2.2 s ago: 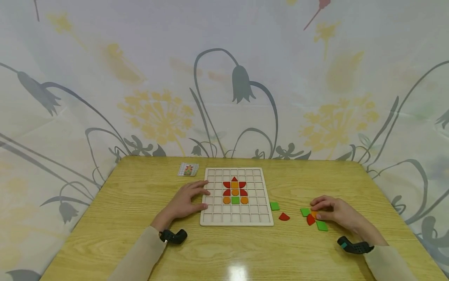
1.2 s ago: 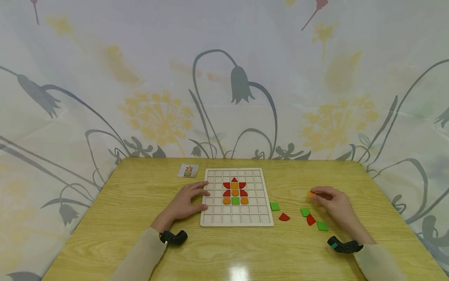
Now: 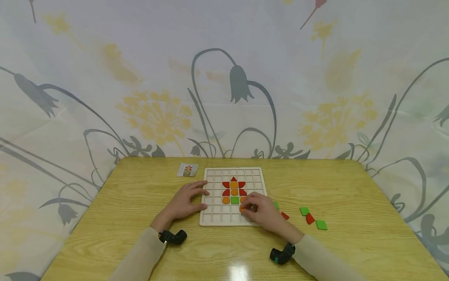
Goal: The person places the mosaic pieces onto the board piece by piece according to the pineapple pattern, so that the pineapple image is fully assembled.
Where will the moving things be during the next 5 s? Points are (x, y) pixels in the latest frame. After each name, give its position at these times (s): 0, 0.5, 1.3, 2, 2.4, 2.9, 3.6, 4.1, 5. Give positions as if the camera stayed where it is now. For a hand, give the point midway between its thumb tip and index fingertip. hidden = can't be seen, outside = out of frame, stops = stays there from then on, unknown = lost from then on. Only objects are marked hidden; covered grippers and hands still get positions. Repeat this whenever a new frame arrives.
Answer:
green square tile: (276, 205) (276, 205) (274, 206) (273, 206) (274, 205) (275, 200) (260, 201) (247, 209) (247, 208)
right hand: (242, 210) (236, 211) (247, 203) (272, 203) (272, 204) (274, 198) (260, 202) (248, 209) (249, 208)

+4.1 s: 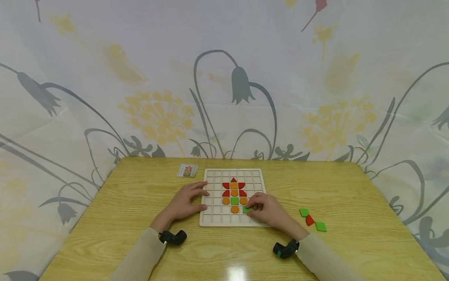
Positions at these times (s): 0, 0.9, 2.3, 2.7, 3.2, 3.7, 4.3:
right hand: (248, 210) (249, 209) (247, 209) (248, 208) (247, 209) (247, 209) (264, 202)

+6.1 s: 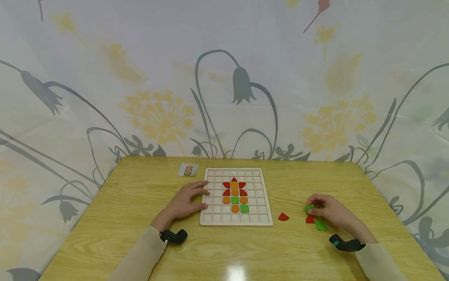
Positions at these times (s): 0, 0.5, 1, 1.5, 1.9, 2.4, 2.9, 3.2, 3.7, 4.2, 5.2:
green square tile: (309, 208) (293, 203) (258, 202) (235, 208) (231, 209) (229, 208) stops
right hand: (307, 208) (294, 201) (259, 203) (237, 207) (232, 209) (230, 211) (230, 210) (230, 209) (229, 210) (236, 204) (314, 206)

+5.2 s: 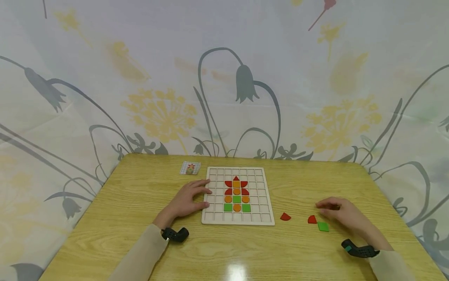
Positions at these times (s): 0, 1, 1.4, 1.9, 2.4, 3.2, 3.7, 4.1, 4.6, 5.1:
green square tile: (323, 226) (325, 218) (324, 204) (307, 199) (282, 202) (244, 216) (240, 217) stops
right hand: (317, 207) (323, 217) (321, 203) (307, 199) (283, 202) (247, 218) (243, 219) (241, 218) (254, 209) (280, 204)

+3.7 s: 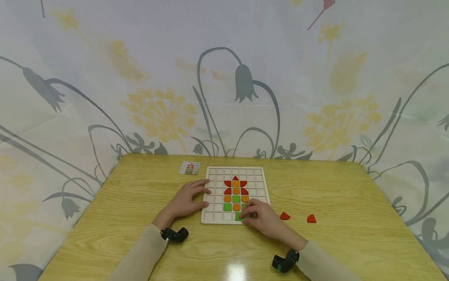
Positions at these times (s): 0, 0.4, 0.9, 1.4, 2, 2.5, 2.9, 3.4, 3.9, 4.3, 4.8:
red quarter-circle tile: (285, 217) (285, 217) (285, 217) (285, 217) (284, 216) (284, 216) (287, 213) (282, 206) (261, 209) (248, 214) (246, 216)
right hand: (242, 219) (240, 218) (254, 209) (280, 204) (283, 214) (285, 214) (287, 210) (281, 204) (261, 208) (251, 212) (248, 214)

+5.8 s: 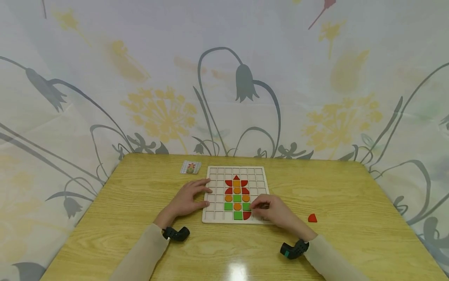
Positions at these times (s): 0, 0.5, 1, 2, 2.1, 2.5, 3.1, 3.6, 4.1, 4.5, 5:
red quarter-circle tile: (312, 219) (312, 219) (312, 219) (312, 217) (312, 218) (313, 214) (291, 203) (265, 202) (237, 207) (229, 213) hidden
right hand: (253, 209) (284, 203) (312, 205) (310, 216) (311, 216) (311, 213) (292, 202) (266, 200) (239, 204) (231, 210) unknown

